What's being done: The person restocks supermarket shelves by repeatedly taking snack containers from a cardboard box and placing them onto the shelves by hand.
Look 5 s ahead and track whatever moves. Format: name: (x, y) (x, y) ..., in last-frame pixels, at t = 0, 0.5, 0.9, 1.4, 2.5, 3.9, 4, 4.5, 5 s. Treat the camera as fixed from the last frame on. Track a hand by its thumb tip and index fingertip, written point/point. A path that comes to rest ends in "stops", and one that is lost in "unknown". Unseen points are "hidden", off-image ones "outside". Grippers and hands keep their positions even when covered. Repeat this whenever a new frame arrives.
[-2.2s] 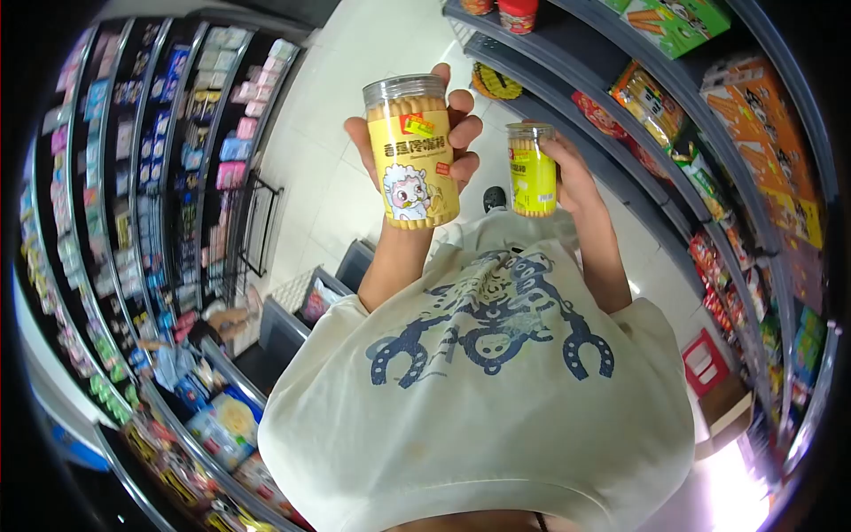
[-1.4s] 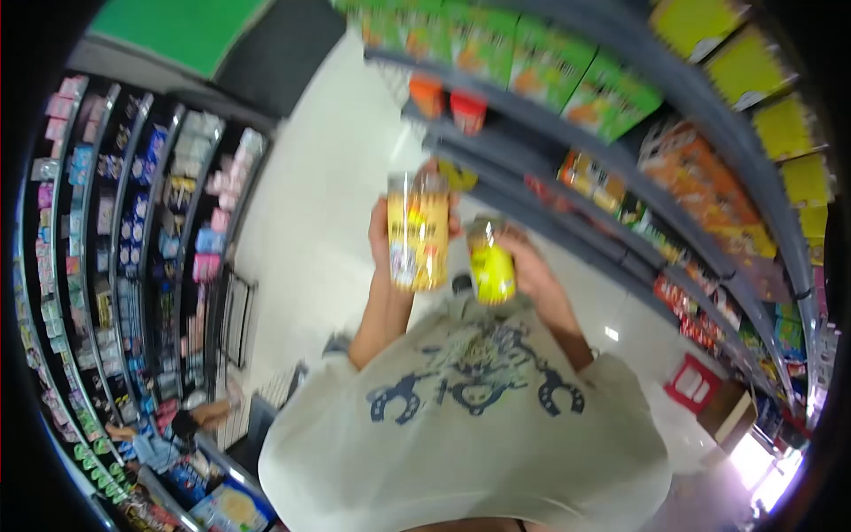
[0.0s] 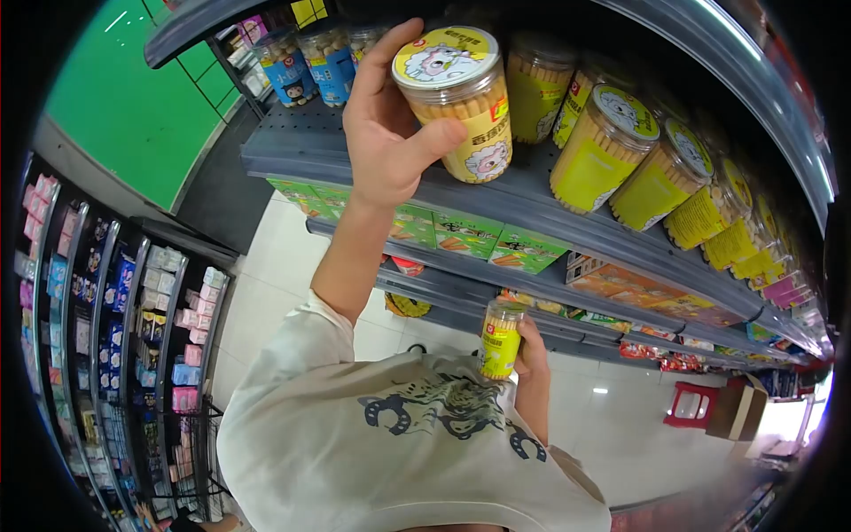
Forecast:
pale yellow jar of biscuit sticks: (461, 106) (515, 120) (526, 128) (398, 88) (386, 94) (358, 97) stops
lime-green jar of biscuit sticks: (501, 339) (499, 331) (504, 334) (497, 337) (479, 331) (537, 136) (541, 149) (542, 166) (518, 95)
left hand: (460, 125)/(417, 28) (512, 131)/(492, 45) (524, 127)/(508, 51) (406, 93)/(348, 27) (401, 122)/(341, 58) (364, 129)/(340, 84) (365, 127)/(342, 84) (363, 128)/(343, 88) (361, 130)/(339, 90)
right hand: (518, 322)/(499, 299) (517, 314)/(499, 291) (524, 321)/(509, 295) (512, 325)/(497, 295) (487, 315)/(475, 290) (515, 105)/(559, 41) (571, 119)/(544, 39) (608, 132)/(511, 27) (459, 92)/(556, 29)

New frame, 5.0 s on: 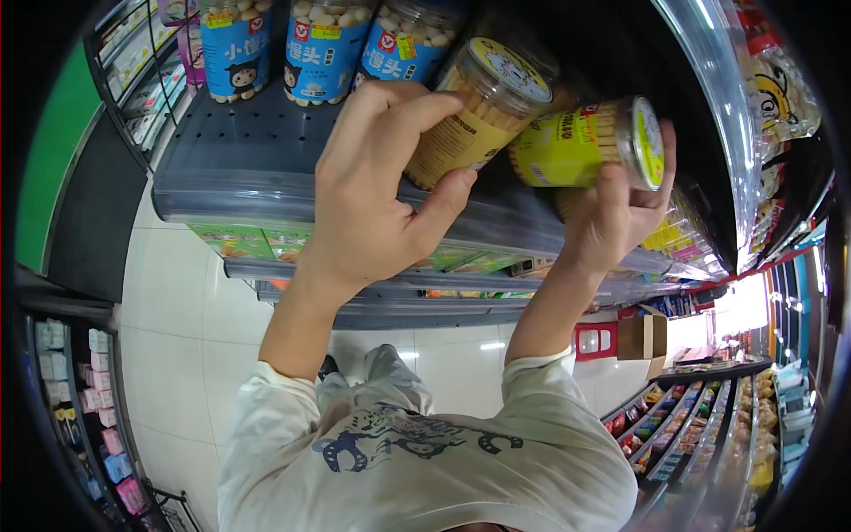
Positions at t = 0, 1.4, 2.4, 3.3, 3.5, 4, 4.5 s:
pale yellow jar of biscuit sticks: (476, 117) (460, 118) (444, 116) (421, 78) (427, 81) (434, 86) (425, 93)
lime-green jar of biscuit sticks: (585, 146) (550, 144) (539, 141) stops
left hand: (452, 166)/(452, 104) (474, 176)/(459, 111) (459, 172)/(471, 124) (486, 156)/(443, 90) (498, 152)/(450, 91) (477, 143)/(452, 100) (513, 370)/(522, 362)
right hand: (598, 159)/(661, 124) (552, 126)/(603, 120) (565, 230)/(588, 228) (552, 456)/(556, 452) (548, 479)/(550, 475) (580, 464)/(582, 460) (567, 471)/(570, 466)

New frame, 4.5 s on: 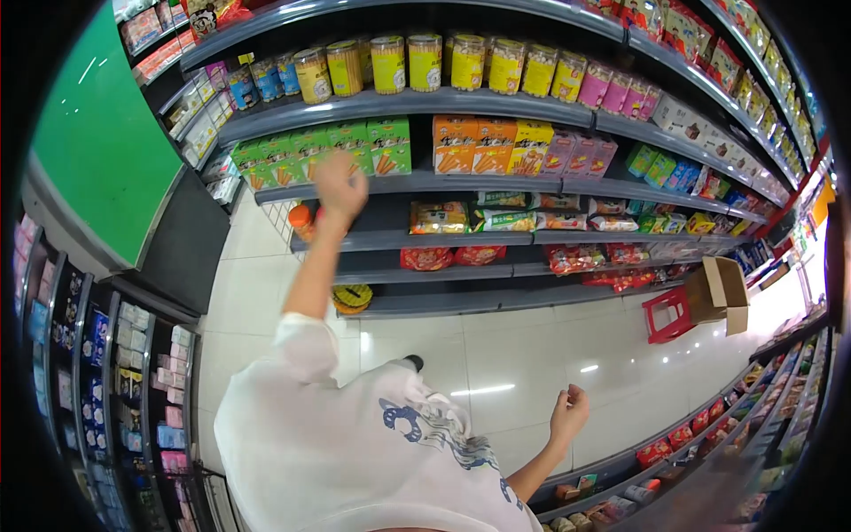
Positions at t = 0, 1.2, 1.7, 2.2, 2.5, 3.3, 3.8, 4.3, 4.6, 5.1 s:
left hand: (355, 171)/(353, 160) (492, 345)/(490, 345) (502, 336)/(499, 337) (536, 341)/(533, 341) (555, 342)/(552, 343) (578, 337)/(575, 337) (609, 323)/(605, 323) (654, 328)/(650, 328) (647, 290)/(646, 292) (706, 296)/(702, 297)
right hand: (565, 392)/(571, 388) (536, 418)/(541, 419) (510, 460)/(505, 460) (523, 466)/(518, 466) (523, 467)/(518, 468) (618, 425)/(614, 424) (619, 448)/(613, 447) (654, 421)/(646, 423) (658, 416)/(654, 416) (721, 359)/(717, 361)

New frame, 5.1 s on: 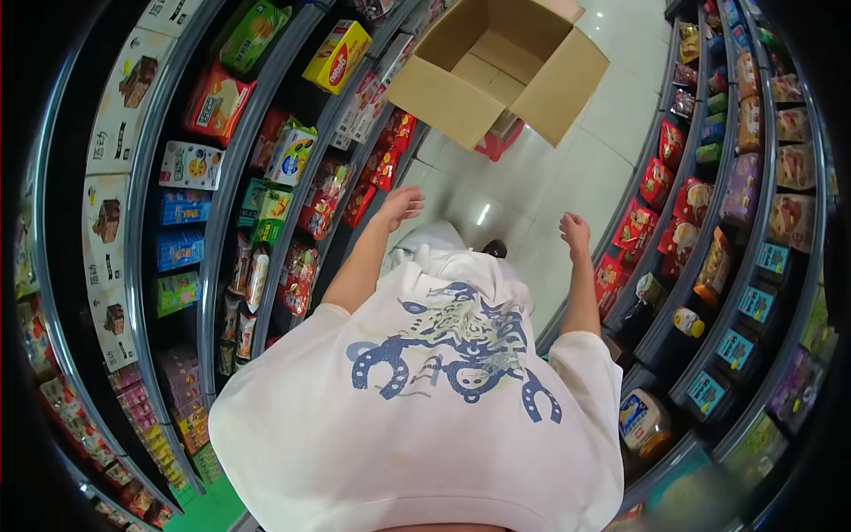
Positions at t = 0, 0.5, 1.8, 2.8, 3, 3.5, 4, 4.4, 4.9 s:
blue jar of round biscuits: hidden (456, 66) (477, 88) (475, 88) (479, 77) (486, 26) (459, 29) (418, 88) (408, 313)
blue jar of round biscuits: hidden (472, 75) (487, 99) (486, 103) (490, 90) (506, 61) (519, 54) (497, 71) (458, 254)
left hand: (419, 193)/(421, 190) (465, 89)/(467, 84) (489, 79)/(476, 84) (480, 91)/(468, 89) (480, 79)/(470, 75) (478, 35)/(477, 15) (443, 23)/(418, 11) (384, 84)/(366, 77) (407, 297)/(386, 294)
right hand: (566, 215)/(564, 213) (527, 193)/(531, 192) (484, 95)/(494, 90) (479, 101)/(489, 95) (484, 91)/(494, 84) (507, 63)/(527, 62) (540, 52)/(541, 45) (516, 26)/(476, 40) (429, 243)/(433, 225)

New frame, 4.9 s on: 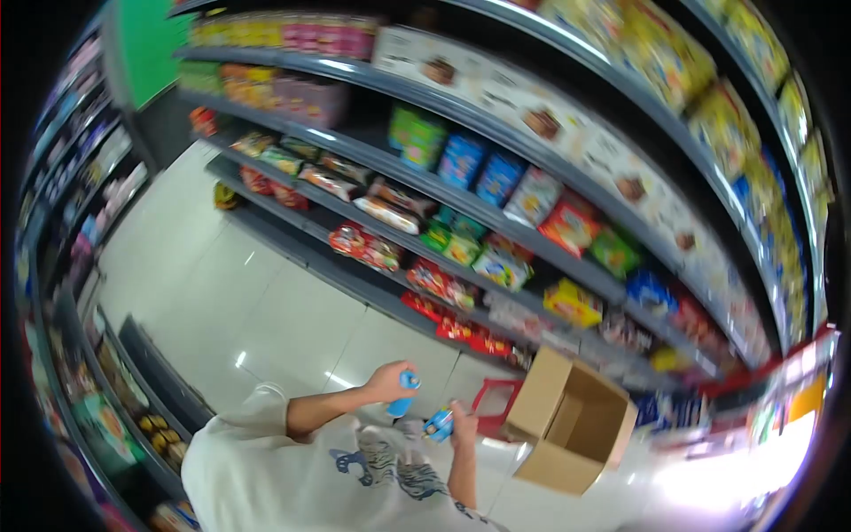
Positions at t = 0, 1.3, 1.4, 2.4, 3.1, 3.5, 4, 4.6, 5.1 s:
blue jar of round biscuits: (403, 394) (213, 329) (201, 338) (166, 277) (147, 185) (157, 109) (177, 35) (193, 32) (193, 34)
blue jar of round biscuits: (440, 424) (284, 279) (284, 281) (250, 249) (203, 179) (211, 169) (189, 156) (189, 166) (184, 160)
left hand: (415, 392)/(413, 372) (207, 322)/(195, 321) (194, 329)/(183, 331) (161, 266)/(156, 263) (144, 177)/(138, 176) (154, 103)/(151, 97) (171, 31)/(169, 25) (187, 25)/(189, 20) (187, 29)/(189, 22)
right hand: (453, 403)/(460, 401) (262, 271)/(274, 260) (262, 273)/(274, 262) (232, 237)/(248, 234) (190, 167)/(200, 164) (201, 155)/(212, 149) (182, 141)/(195, 140) (184, 151)/(195, 153) (179, 144)/(191, 145)

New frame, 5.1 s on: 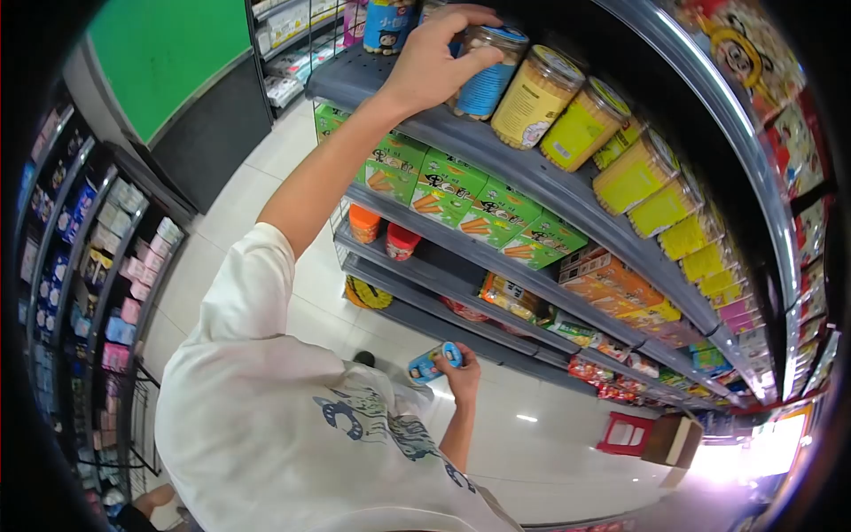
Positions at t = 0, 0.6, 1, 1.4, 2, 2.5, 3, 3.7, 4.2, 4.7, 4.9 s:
blue jar of round biscuits: (433, 363) (435, 323) (421, 288) (376, 83) (426, 51) (400, 47) (400, 47) (400, 47) hidden hidden hidden
left hand: (494, 54)/(497, 22) (424, 235)/(429, 200) (412, 312)/(420, 268) (380, 102)/(329, 30) (432, 44)/outside (384, 56)/(356, 26) (414, 383)/(418, 376) (503, 446)/(504, 439) (527, 467)/(528, 462) (540, 463)/(539, 458) (540, 474)/(537, 469)
right hand: (438, 357)/(454, 347) (433, 321)/(454, 296) (404, 292)/(430, 258) (459, 316)/(466, 295) (460, 331)/(465, 315) (458, 348)/(468, 335) (507, 419)/(514, 404) outside outside (518, 527)/(513, 525) outside/(491, 530)

